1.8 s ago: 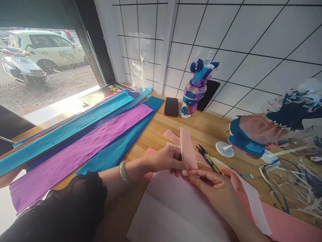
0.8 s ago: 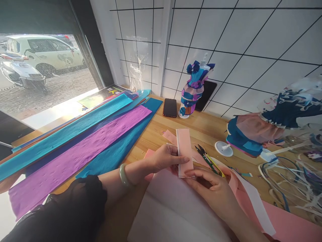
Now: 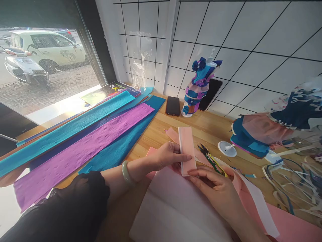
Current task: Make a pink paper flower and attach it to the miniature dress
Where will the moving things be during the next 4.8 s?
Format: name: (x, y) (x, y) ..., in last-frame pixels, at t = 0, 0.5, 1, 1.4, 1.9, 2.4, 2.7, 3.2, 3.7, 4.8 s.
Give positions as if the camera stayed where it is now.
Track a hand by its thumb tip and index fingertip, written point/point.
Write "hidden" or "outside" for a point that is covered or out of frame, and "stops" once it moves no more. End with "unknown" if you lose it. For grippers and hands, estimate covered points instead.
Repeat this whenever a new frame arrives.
folded pink paper strip: (187, 151) (188, 150) (189, 151) (188, 151) (188, 152) (190, 148) (196, 153) (196, 153) (196, 148) (199, 155)
left hand: (194, 158)/(191, 162) (194, 158)/(191, 163) (196, 161)/(192, 164) (195, 158)/(191, 163) (193, 158)/(190, 165) (197, 157)/(194, 163) (200, 164)/(192, 152) (201, 168)/(195, 167) (197, 166)/(195, 168) (199, 167)/(194, 163)
right hand: (190, 177)/(188, 176) (191, 175)/(189, 175) (191, 174)/(190, 172) (192, 176)/(189, 171) (193, 177)/(187, 175) (200, 170)/(195, 169) (203, 167)/(198, 165) (202, 168)/(197, 166) (203, 167)/(198, 163) (201, 165)/(202, 164)

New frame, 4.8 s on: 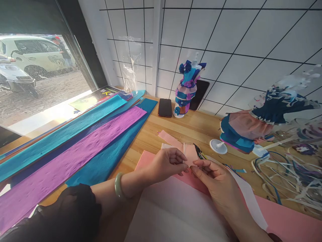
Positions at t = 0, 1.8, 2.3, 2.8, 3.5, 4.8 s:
folded pink paper strip: (190, 155) (180, 156) (179, 149) (180, 156) (183, 163) (181, 158)
left hand: (191, 167)/(186, 164) (183, 159)/(175, 137) (182, 164)/(187, 153) (184, 169)/(186, 153) (186, 168)/(187, 153) (185, 164)/(186, 151)
right hand: (193, 166)/(194, 164) (184, 174)/(183, 168) unknown

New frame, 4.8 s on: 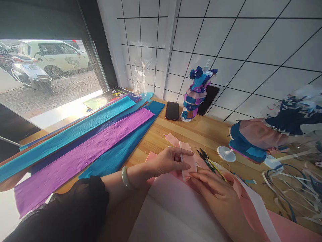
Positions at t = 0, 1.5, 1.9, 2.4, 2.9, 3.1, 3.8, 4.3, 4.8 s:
folded pink paper strip: (188, 162) (189, 169) (189, 169) (194, 163) (192, 160) stops
left hand: (192, 168)/(193, 156) (192, 176)/(195, 161) (194, 176)/(196, 161) (197, 166)/(193, 155) (192, 171)/(193, 172) (191, 170)/(193, 172) (194, 172)/(196, 160) (199, 173)/(200, 166) (195, 171)/(199, 170)
right hand: (195, 179)/(189, 176) (195, 181)/(190, 179) (195, 180)/(192, 181) (198, 172)/(197, 173) (199, 173)/(197, 172) (199, 173)/(197, 173) (201, 171)/(199, 169) stops

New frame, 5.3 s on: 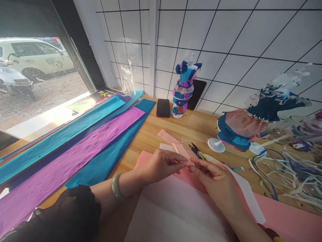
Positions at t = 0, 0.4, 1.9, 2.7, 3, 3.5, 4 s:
left hand: (187, 166)/(190, 164) (186, 165)/(189, 164) (186, 165)/(185, 166) (189, 167)/(186, 169) (189, 166)/(185, 166) (188, 165)/(186, 152) (182, 161)/(182, 151)
right hand: (191, 166)/(190, 161) (193, 167)/(188, 163) (191, 166)/(189, 165) (191, 166)/(191, 165) (192, 166)/(193, 165) (189, 167)/(190, 158) (187, 168)/(190, 154)

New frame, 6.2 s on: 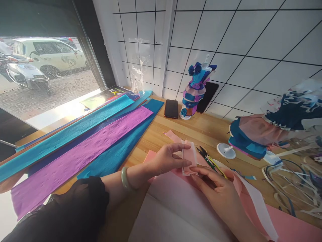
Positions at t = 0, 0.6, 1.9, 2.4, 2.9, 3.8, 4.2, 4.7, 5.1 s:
folded pink paper strip: (189, 158) (189, 161) (188, 164) (195, 160) (195, 161) (193, 158) stops
left hand: (192, 164)/(191, 148) (193, 168)/(192, 149) (194, 170)/(192, 149) (200, 176)/(197, 158) (192, 170)/(193, 170) (192, 170)/(194, 163) (192, 168)/(195, 166) stops
right hand: (193, 174)/(190, 171) (195, 173)/(191, 171) (199, 176)/(192, 173) (203, 170)/(199, 168) (199, 172)/(194, 171) (199, 169)/(195, 168) stops

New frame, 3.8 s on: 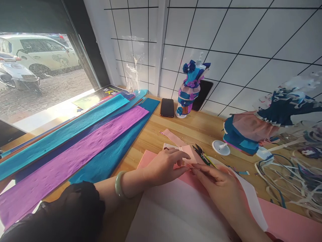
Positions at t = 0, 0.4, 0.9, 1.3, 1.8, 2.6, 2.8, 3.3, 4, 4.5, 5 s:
left hand: (188, 169)/(190, 162) (188, 167)/(191, 165) (190, 167)/(191, 165) (189, 167)/(191, 166) (188, 166)/(191, 169) (189, 167)/(192, 168) (190, 167)/(191, 169) (192, 162)/(189, 157) (187, 159)/(184, 148) (184, 160)/(183, 144) (184, 156)/(183, 147)
right hand: (195, 167)/(191, 166) (195, 167)/(191, 165) (195, 169)/(190, 165) (195, 168)/(191, 165) (195, 169)/(190, 166) (195, 169)/(191, 166) (194, 168)/(191, 165) (194, 169)/(191, 168) (190, 173)/(186, 174) (189, 174)/(184, 176) (188, 175)/(184, 178)

